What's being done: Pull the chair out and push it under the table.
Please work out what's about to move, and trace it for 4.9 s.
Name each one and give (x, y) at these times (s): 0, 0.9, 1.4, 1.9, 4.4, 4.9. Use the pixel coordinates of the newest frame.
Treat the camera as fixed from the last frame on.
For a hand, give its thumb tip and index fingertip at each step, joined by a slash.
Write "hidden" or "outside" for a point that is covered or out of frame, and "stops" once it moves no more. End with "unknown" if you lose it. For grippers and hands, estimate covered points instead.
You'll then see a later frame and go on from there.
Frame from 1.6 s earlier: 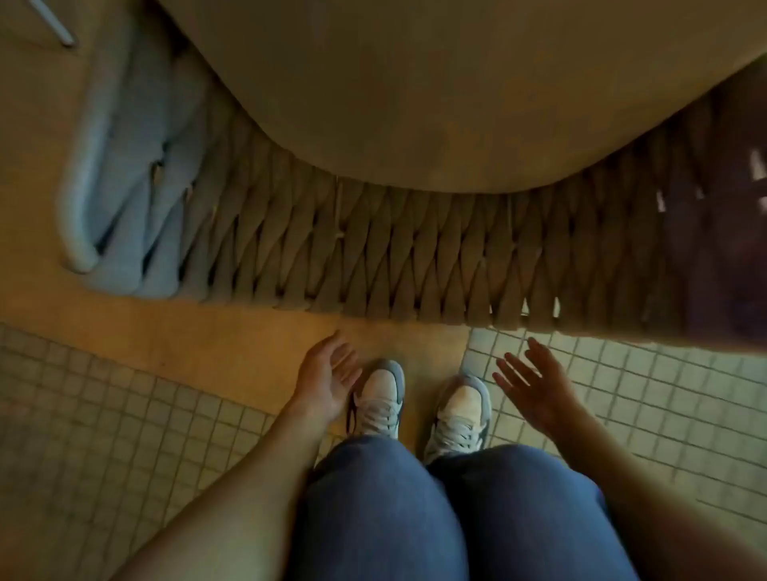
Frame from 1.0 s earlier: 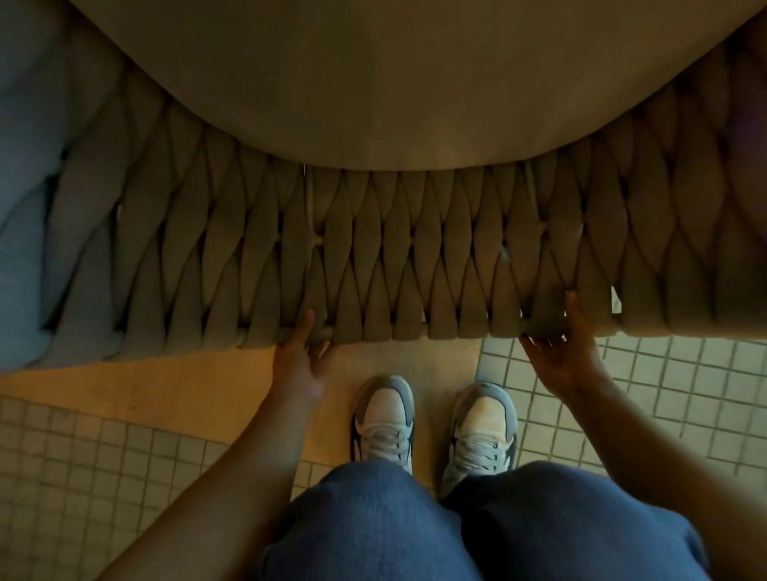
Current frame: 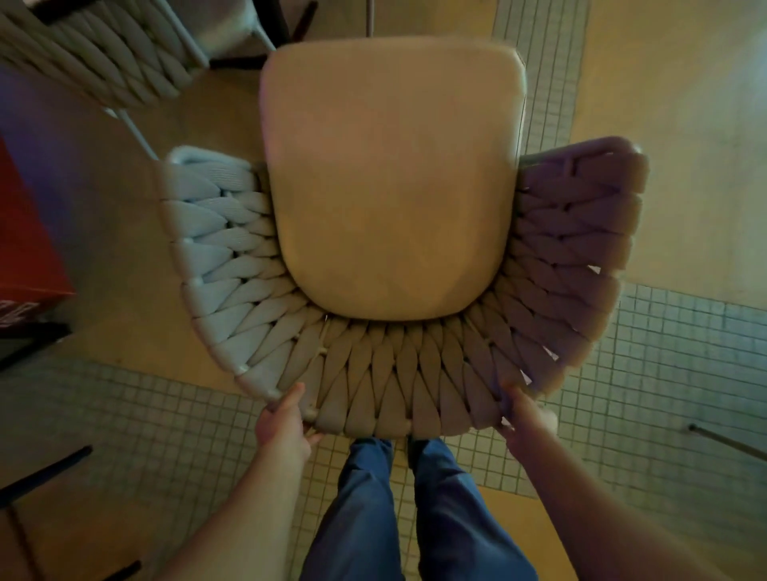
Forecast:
woven armchair with beige cushion: (395, 252) (390, 166) (390, 145) (407, 138) (391, 46) (391, 56)
left hand: (304, 384)/(291, 394) (299, 231)/(283, 251) (256, 190)/(206, 182) (233, 136)/(200, 82) (240, 123)/(204, 108) (232, 127)/(203, 117)
right hand: (499, 385)/(504, 394) (496, 224)/(511, 232) (544, 166)/(597, 132) (551, 108)/(577, 55) unknown

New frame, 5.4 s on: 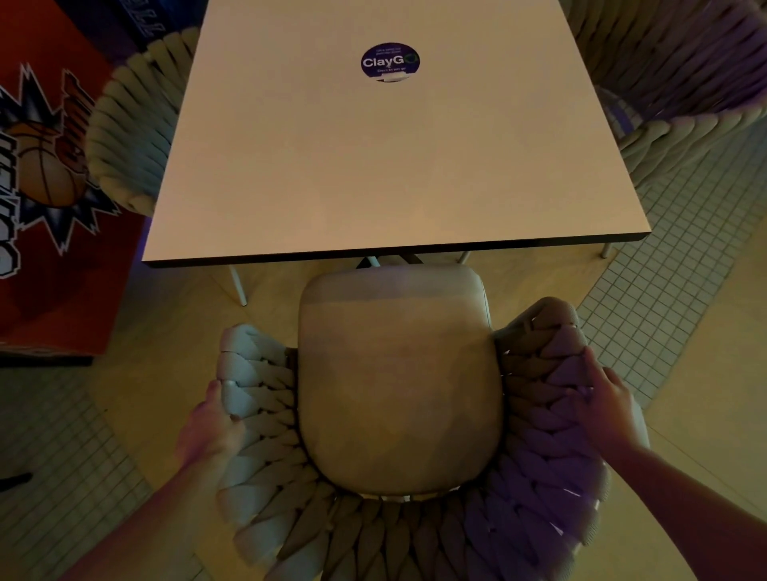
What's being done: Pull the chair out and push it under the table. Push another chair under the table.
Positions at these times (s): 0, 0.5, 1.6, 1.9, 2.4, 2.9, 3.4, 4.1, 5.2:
woven armchair with beige cushion: (405, 425) (407, 431) (592, 259) stops
left hand: (233, 419)/(213, 382) (234, 423)/(224, 394) (627, 438)/(594, 399) outside outside outside (763, 95)/(751, 102) outside/(761, 127) (742, 144)/(748, 152)

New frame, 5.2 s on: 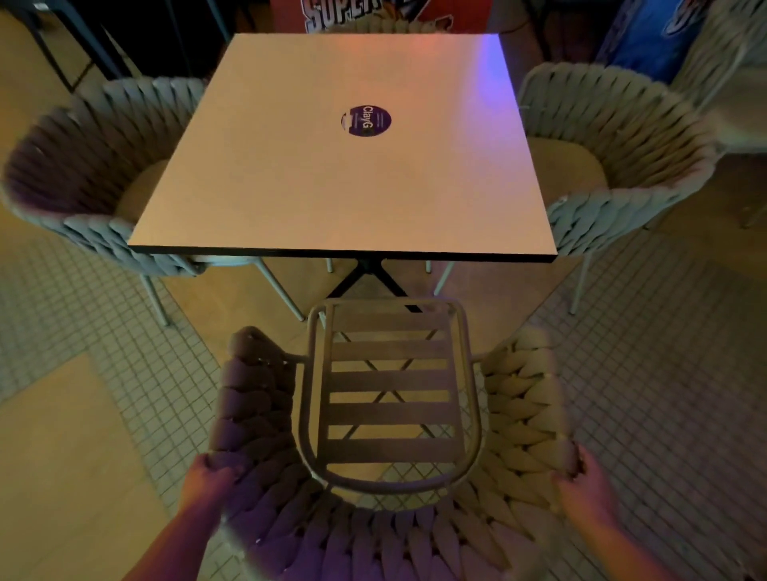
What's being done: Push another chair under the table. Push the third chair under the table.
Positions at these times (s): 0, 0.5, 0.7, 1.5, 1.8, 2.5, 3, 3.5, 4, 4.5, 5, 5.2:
woven armchair with bare slatted seat: (392, 437) (349, 419) (347, 419) (341, 424) (341, 425) (517, 268) stops
left hand: (242, 472)/(226, 468) (198, 447)/(179, 445) (197, 444)/(178, 442) (189, 455)/(169, 448) (189, 458)/(170, 452) (340, 393)/(326, 373) (574, 298)/(550, 296) (682, 184)/(653, 188) (703, 113)/(677, 120) (721, 109)/(698, 121) (695, 130)/(680, 141) (688, 147)/(676, 162)
right hand: (549, 477)/(566, 448) (493, 459)/(514, 439) (490, 461)/(507, 440) (488, 466)/(507, 442) (490, 467)/(506, 445) (528, 436)/(535, 420) outside outside outside outside/(763, 71) (696, 56)/(678, 58) (660, 67)/(640, 62)

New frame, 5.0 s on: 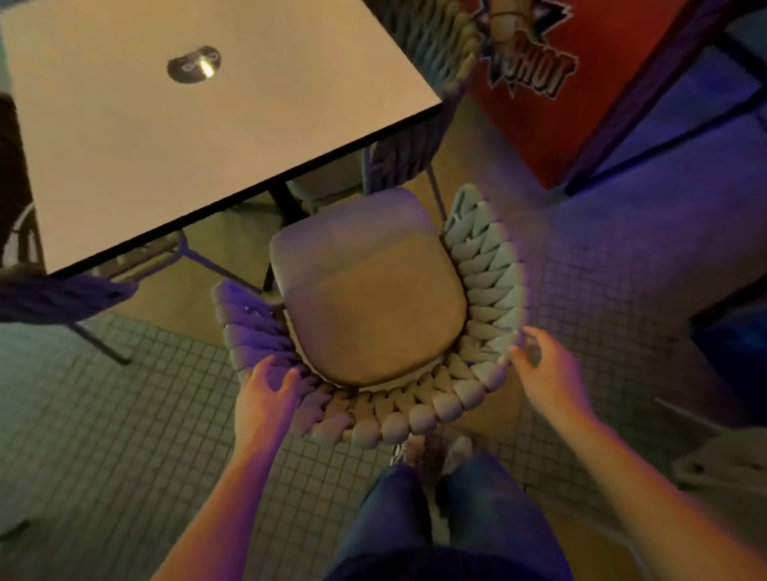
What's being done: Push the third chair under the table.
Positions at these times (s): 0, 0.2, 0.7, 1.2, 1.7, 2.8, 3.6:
woven armchair with beige cushion: (381, 311) (383, 308) (387, 318) (385, 330) (361, 347) stops
left hand: (296, 369)/(287, 361) (288, 376)/(271, 372) (293, 392)/(270, 404) (285, 411)/(273, 418) (254, 435)/(239, 444) (261, 439)/(245, 452) (224, 405)/(199, 408)
right hand: (509, 345)/(521, 329) (493, 312)/(509, 287) (505, 283)/(517, 258) (502, 293)/(516, 263) (474, 305)/(490, 277) (470, 299)/(484, 270) (470, 295)/(489, 272)

